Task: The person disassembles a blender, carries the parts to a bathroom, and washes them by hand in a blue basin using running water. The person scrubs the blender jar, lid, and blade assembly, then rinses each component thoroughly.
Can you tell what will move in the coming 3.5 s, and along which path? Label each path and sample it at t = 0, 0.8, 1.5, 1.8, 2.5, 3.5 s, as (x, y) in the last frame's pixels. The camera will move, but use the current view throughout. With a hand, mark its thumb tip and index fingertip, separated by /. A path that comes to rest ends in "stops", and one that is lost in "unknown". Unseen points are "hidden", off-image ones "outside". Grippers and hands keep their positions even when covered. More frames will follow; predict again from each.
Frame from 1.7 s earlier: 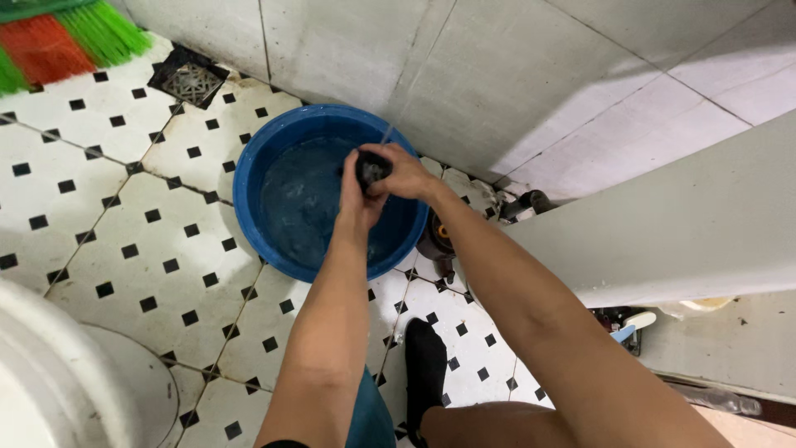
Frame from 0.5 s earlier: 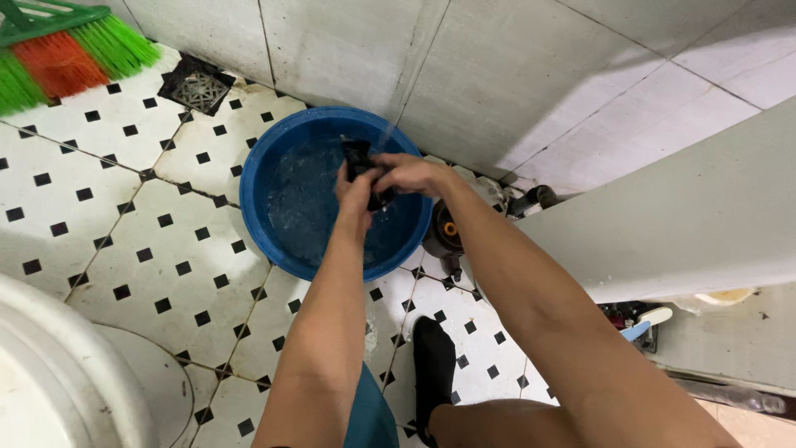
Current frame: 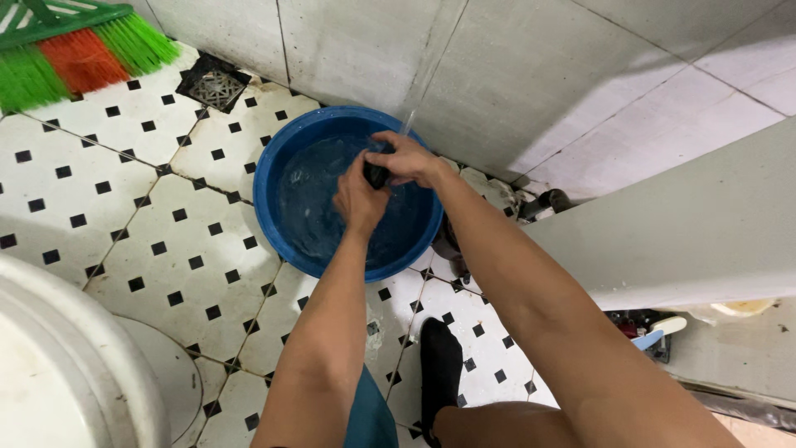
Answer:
black juicer auger: (377, 171) (390, 174) (401, 167) (391, 159) (390, 163) (376, 165)
left hand: (384, 187)/(367, 151) (385, 156)/(383, 156) (407, 187)/(392, 147) (403, 173)/(371, 145) (399, 181)/(374, 150) (390, 178)/(360, 145)
right hand: (370, 156)/(376, 139) (409, 203)/(400, 162) (403, 183)/(392, 156) (390, 181)/(384, 161) (390, 186)/(388, 166) (384, 184)/(381, 154)

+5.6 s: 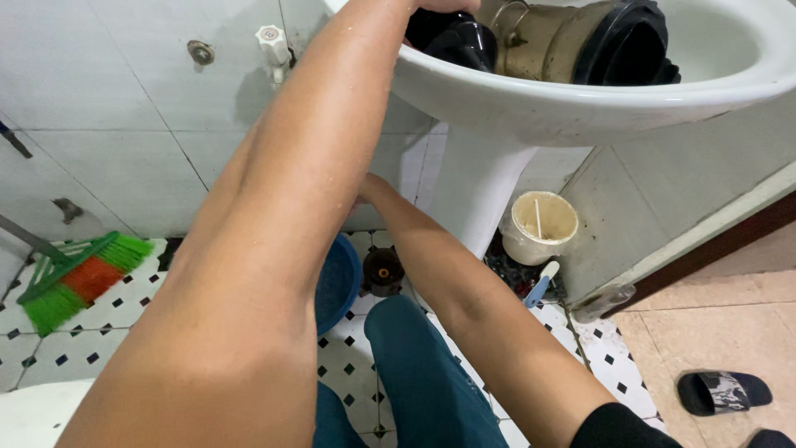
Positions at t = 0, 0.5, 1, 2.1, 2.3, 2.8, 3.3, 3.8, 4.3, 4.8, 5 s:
dark conical strainer basket: (383, 268) (383, 268) (383, 268) (378, 270) (377, 269) (377, 228) (307, 253) (299, 256) (306, 254) (299, 257) (299, 253)
right hand: (325, 208)/(327, 197) (332, 204)/(330, 191) (377, 265)/(376, 257) (379, 287)/(378, 256) (377, 287)/(375, 256) (365, 241)/(369, 212) (301, 260)/(303, 223) (311, 247)/(306, 234) (318, 241)/(308, 231) (316, 251)/(314, 245) (316, 253)/(316, 245)

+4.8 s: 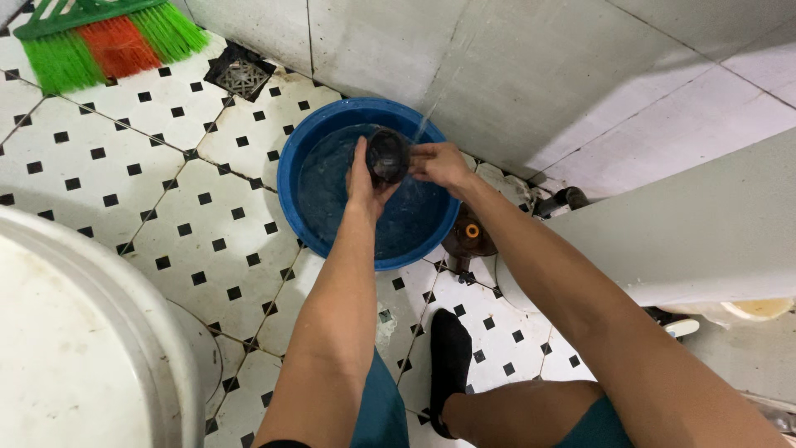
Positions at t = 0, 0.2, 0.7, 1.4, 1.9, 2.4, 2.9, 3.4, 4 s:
dark conical strainer basket: (387, 157) (388, 151) (393, 141) (397, 151) (397, 166) (410, 167) (407, 159) (417, 166) (402, 161)
left hand: (359, 140)/(378, 146) (360, 141)/(386, 140) (359, 135)/(389, 138) (363, 140)/(408, 153) (409, 191)/(382, 148) (419, 186)/(401, 143) (418, 179)/(397, 135) (430, 190)/(412, 145) (415, 184)/(390, 144)
right hand: (413, 160)/(411, 149) (411, 163)/(413, 151) (417, 148)/(413, 130) (419, 156)/(416, 139) (422, 157)/(418, 150) (409, 153)/(408, 150) (418, 139)/(413, 140) (422, 149)/(420, 147) (425, 145)/(422, 142)

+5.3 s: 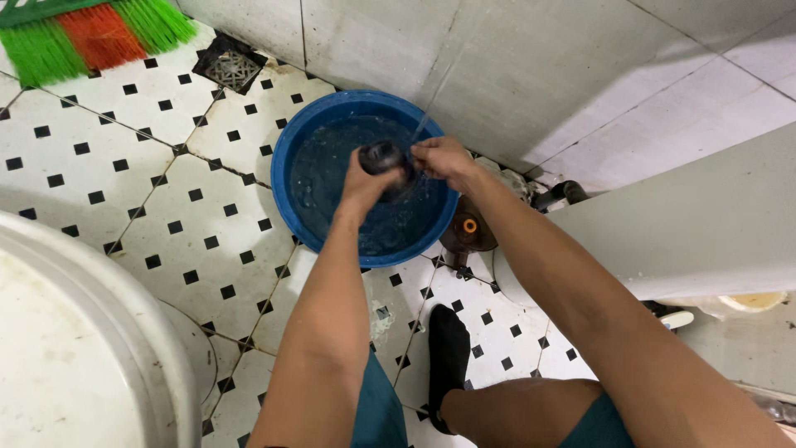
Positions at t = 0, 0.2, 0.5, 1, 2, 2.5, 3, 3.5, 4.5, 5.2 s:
dark conical strainer basket: (387, 167) (384, 175) (368, 171) (372, 177) (374, 166) (379, 164) (390, 150) (405, 138) (417, 157) (418, 154)
left hand: (401, 175)/(371, 145) (362, 148)/(379, 156) (340, 149)/(388, 160) (343, 151)/(395, 167) (342, 147)/(396, 161) (347, 142)/(401, 156) (361, 134)/(393, 144) (383, 124)/(375, 138) (405, 126)/(407, 135) (416, 133)/(411, 126)
right hand: (412, 147)/(411, 154) (412, 150)/(408, 149) (402, 152)/(396, 153) (408, 160)/(406, 164) (407, 145)/(403, 151) (414, 146)/(414, 150) (417, 138)/(416, 129) (392, 165)/(390, 159) (432, 132)/(419, 143) (446, 130)/(425, 141)

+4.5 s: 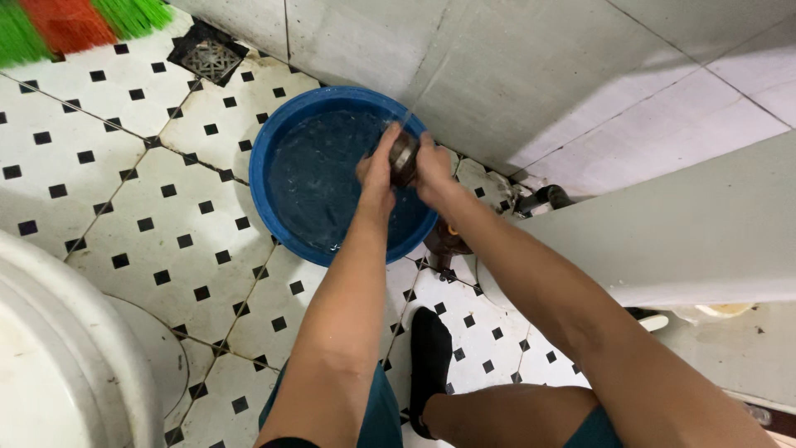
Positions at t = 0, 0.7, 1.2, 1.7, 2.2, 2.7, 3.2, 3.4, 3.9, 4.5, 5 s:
dark conical strainer basket: (402, 158) (403, 155) (373, 144) (378, 150) (383, 158) (393, 160) (390, 160) (380, 169) (361, 162) (368, 168) (412, 130)
left hand: (391, 126)/(392, 135) (402, 134)/(397, 126) (398, 159)/(360, 127) (393, 165)/(368, 127) (400, 185)/(374, 135) (404, 191)/(383, 134) (400, 187)/(379, 137) (374, 155)/(362, 144) (332, 138)/(387, 145) (342, 136)/(389, 153) (372, 131)/(409, 139)
right hand: (418, 132)/(404, 143) (433, 131)/(411, 142) (402, 142)/(397, 141) (401, 142)/(398, 145) (398, 143)/(395, 139) (405, 137)/(401, 143) (408, 137)/(403, 142) (410, 130)/(404, 139) (400, 132)/(392, 132) (405, 139)/(405, 139) (392, 136)/(396, 138)

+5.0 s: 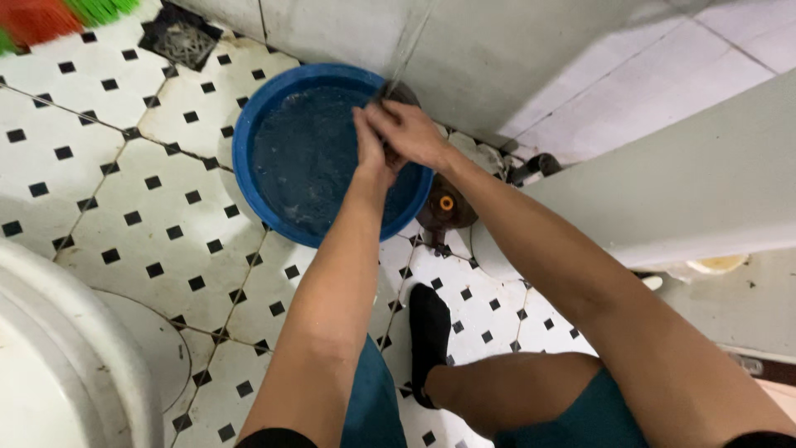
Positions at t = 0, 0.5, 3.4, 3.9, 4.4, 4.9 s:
dark conical strainer basket: (397, 106) (390, 91) hidden hidden hidden hidden
brown translucent juicer bowl with orange center ring: (446, 204) (452, 202) (381, 108) (378, 118) (332, 108) (372, 132)
left hand: (356, 109)/(396, 115) (454, 209)/(432, 215) (384, 140)/(339, 114) (359, 128)/(348, 136) (309, 83)/(296, 99) (363, 93)/(350, 109)
right hand: (377, 113)/(381, 114) (389, 118)/(381, 95) outside (406, 116)/(401, 98) (357, 77)/(357, 66) (389, 123)/(374, 115)

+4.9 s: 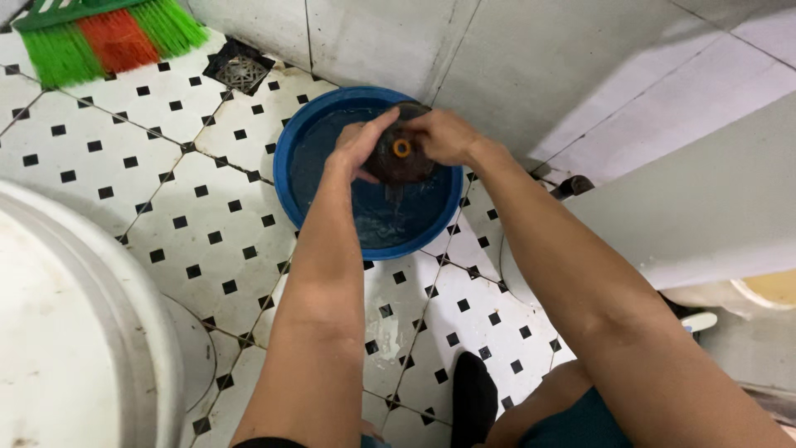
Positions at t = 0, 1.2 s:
brown translucent juicer bowl with orange center ring: (403, 146) (429, 129)
left hand: (396, 110)/(384, 128) (412, 102)/(399, 107)
right hand: (420, 140)/(406, 133) (411, 142)/(414, 109)

